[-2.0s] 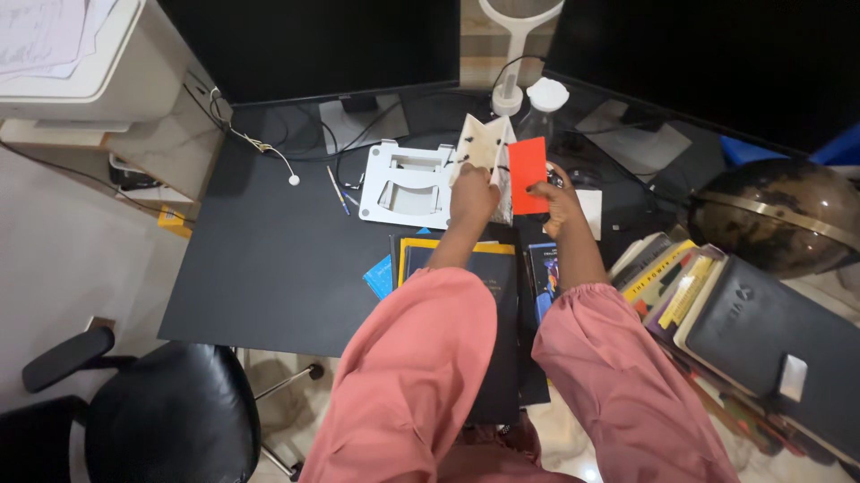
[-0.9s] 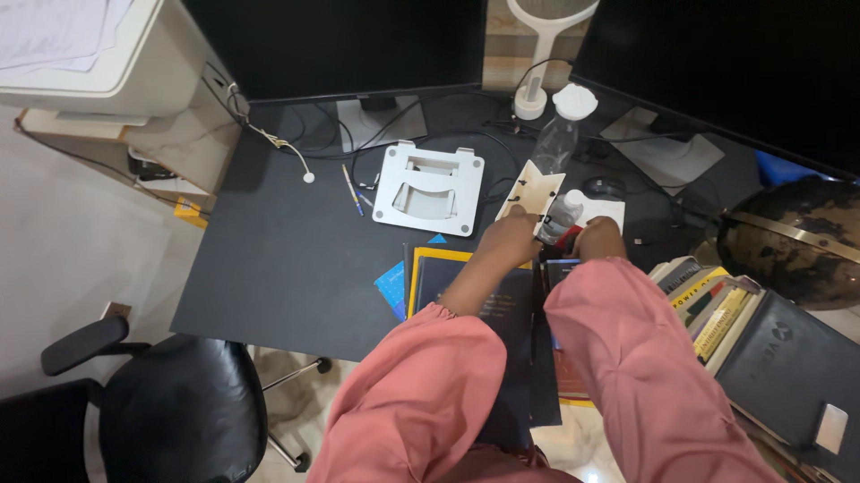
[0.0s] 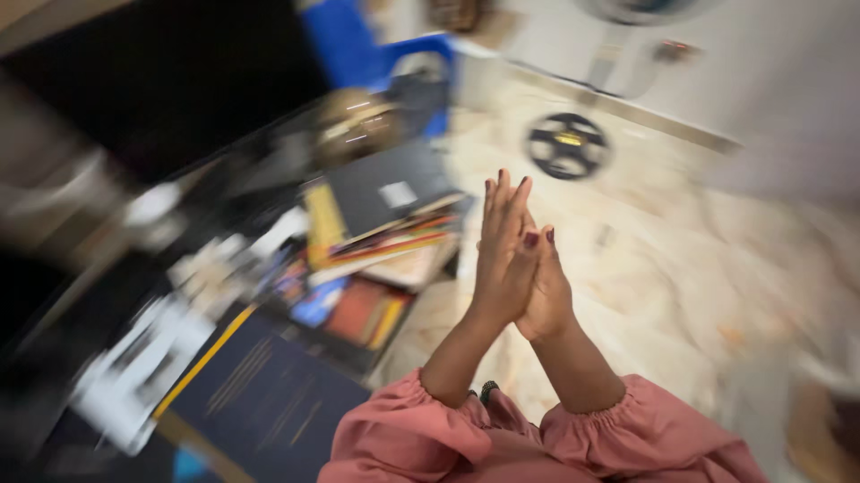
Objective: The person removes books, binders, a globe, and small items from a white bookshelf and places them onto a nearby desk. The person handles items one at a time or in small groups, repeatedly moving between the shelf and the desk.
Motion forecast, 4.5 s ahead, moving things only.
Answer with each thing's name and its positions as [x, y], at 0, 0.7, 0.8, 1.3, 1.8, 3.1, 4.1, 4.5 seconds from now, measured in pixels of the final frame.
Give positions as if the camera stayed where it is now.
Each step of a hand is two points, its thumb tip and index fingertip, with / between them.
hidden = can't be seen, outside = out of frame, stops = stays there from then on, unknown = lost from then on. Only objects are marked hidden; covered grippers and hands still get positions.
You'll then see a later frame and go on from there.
left hand: [534, 230]/[522, 179] outside outside outside outside outside outside outside
right hand: [550, 226]/[509, 192] outside outside outside outside outside outside outside

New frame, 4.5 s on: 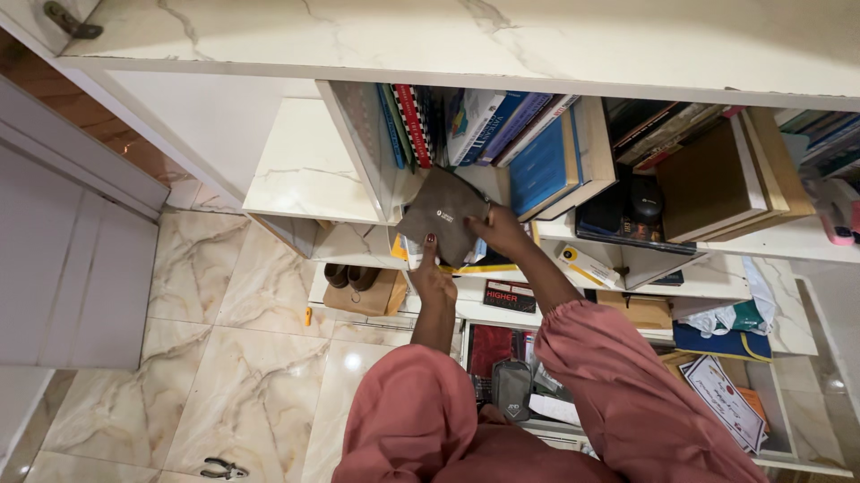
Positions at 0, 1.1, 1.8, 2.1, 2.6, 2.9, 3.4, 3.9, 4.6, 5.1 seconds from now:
brown square pouch: [443, 217] [499, 255] [589, 291] [609, 276] [623, 258] [619, 259] [589, 311] outside hidden hidden
white remote control: [411, 248] [453, 251] [544, 267] [561, 255] [573, 243] [569, 250] [530, 308] outside hidden hidden
yellow-bordered booklet: [464, 255] [520, 312] [598, 350] [618, 337] [641, 318] [647, 319] [629, 374] outside outside hidden
blue and black board eraser: [602, 208] [607, 202] [605, 214] hidden hidden hidden [689, 238] [386, 453] hidden hidden
left hand: [430, 238]/[416, 231] [469, 274]/[460, 256] [551, 297]/[551, 278] [570, 283]/[562, 260] [582, 276]/[575, 255] [581, 279]/[571, 255] [547, 331]/[534, 293] outside outside unknown
right hand: [469, 220]/[472, 218] [603, 206]/[644, 179] [607, 238]/[631, 208] [631, 234]/[626, 222] [650, 221]/[663, 211] [637, 231]/[631, 216] [652, 278]/[693, 241] outside/[362, 448] unknown

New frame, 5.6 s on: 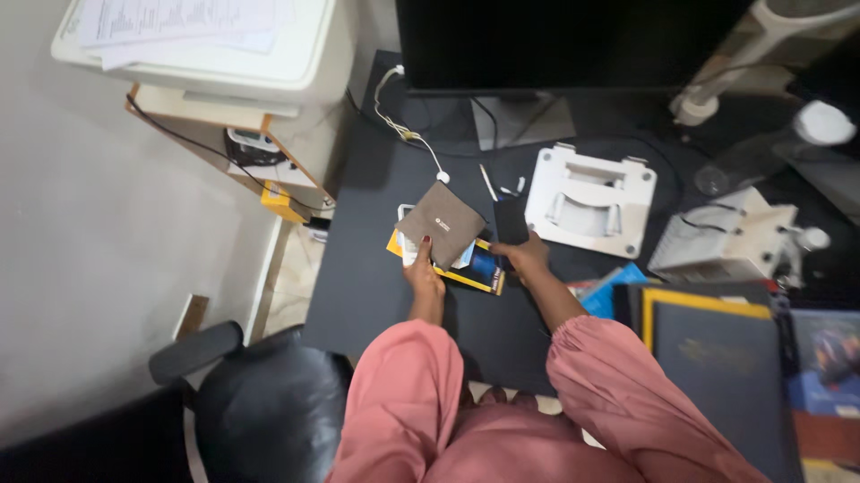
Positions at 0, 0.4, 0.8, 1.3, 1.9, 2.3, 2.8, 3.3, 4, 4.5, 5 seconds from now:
brown square pouch: [441, 225] [440, 215] [460, 220] stops
white remote control: [407, 235] [410, 223] [428, 226] stops
yellow-bordered booklet: [460, 263] [464, 255] [478, 268] [463, 257] stops
left hand: [429, 240]/[416, 235] [428, 212]/[418, 209] [444, 218]/[414, 226] [515, 246]/[480, 219] outside unknown
right hand: [492, 247]/[511, 235] [488, 231]/[517, 211] [492, 222]/[529, 199] [527, 268]/[559, 242] outside unknown

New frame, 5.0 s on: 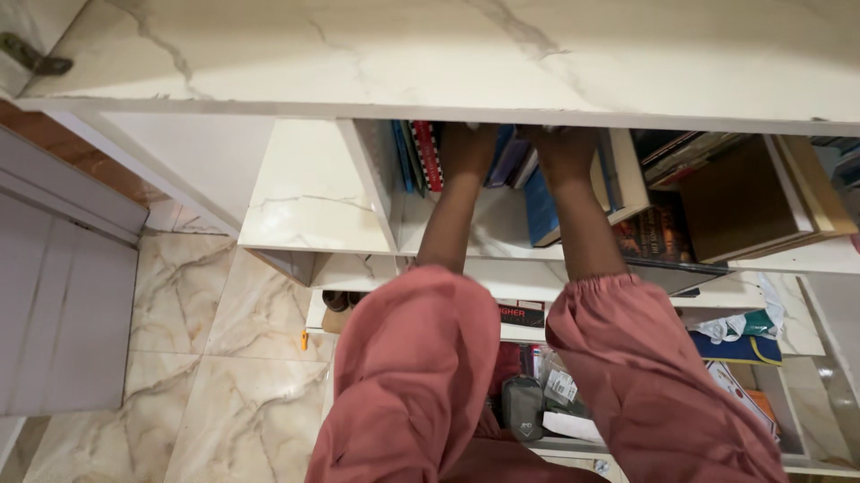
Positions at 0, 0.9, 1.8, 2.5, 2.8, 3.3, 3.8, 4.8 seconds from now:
bundle of textbooks with white map cover: [511, 154] [494, 216] [499, 380] outside hidden hidden hidden hidden
left hand: [494, 110]/[463, 93] [447, 279]/[461, 262] [457, 397]/[484, 370] outside outside outside outside unknown
right hand: [523, 120]/[547, 90] [563, 273]/[563, 255] [546, 368]/[523, 324] outside unknown

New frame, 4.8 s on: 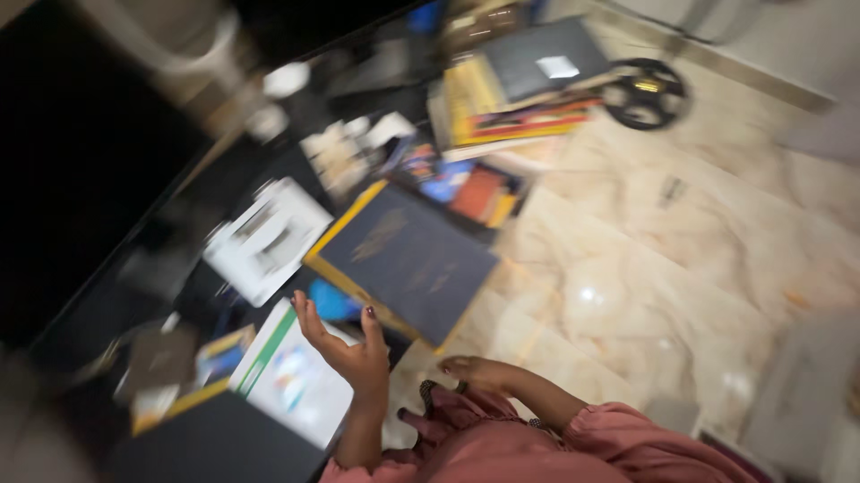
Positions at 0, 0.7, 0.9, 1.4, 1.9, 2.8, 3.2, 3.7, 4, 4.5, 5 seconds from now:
bundle of books with checkered Daily Laws cover: outside outside outside outside outside outside outside [605, 268] [385, 267] [234, 320] [228, 341]
pair of books with light blue cover: outside outside outside outside outside outside outside [756, 271] [475, 255] [236, 305] [201, 301]
left hand: [365, 313]/[313, 304] outside outside outside outside outside outside [621, 290]/[615, 278] [423, 283]/[415, 275] [254, 320]/[245, 309] [205, 330]/[178, 334]
right hand: [448, 370]/[442, 366] outside outside outside outside outside outside [775, 341]/[757, 313] [559, 281]/[541, 250] [344, 293]/[340, 281] [304, 288]/[307, 280]

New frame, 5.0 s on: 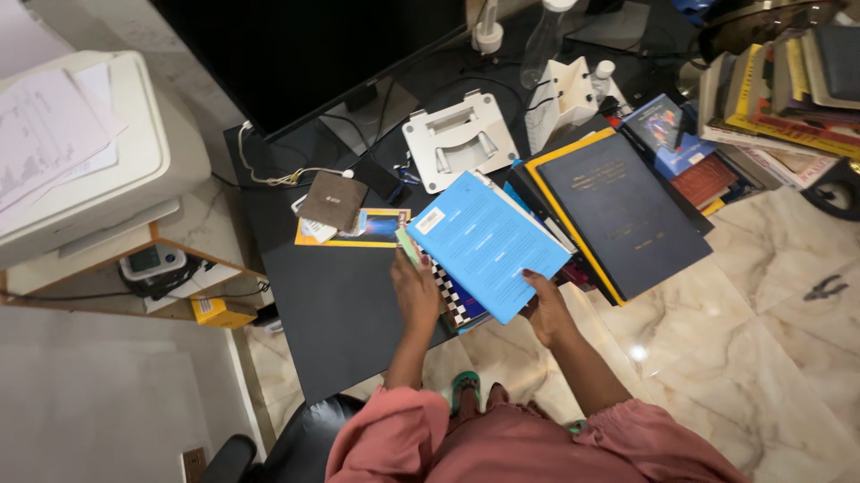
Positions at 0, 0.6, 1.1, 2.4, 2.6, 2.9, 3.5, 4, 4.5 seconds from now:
bundle of books with checkered Daily Laws cover: [443, 282] [490, 343] hidden hidden hidden hidden hidden hidden hidden
pair of books with light blue cover: [488, 244] [536, 313] hidden hidden hidden hidden hidden hidden hidden
left hand: [427, 260]/[397, 248] [683, 383]/[664, 318] outside unknown
right hand: [527, 275]/[518, 265] [636, 409]/[628, 399] outside outside unknown

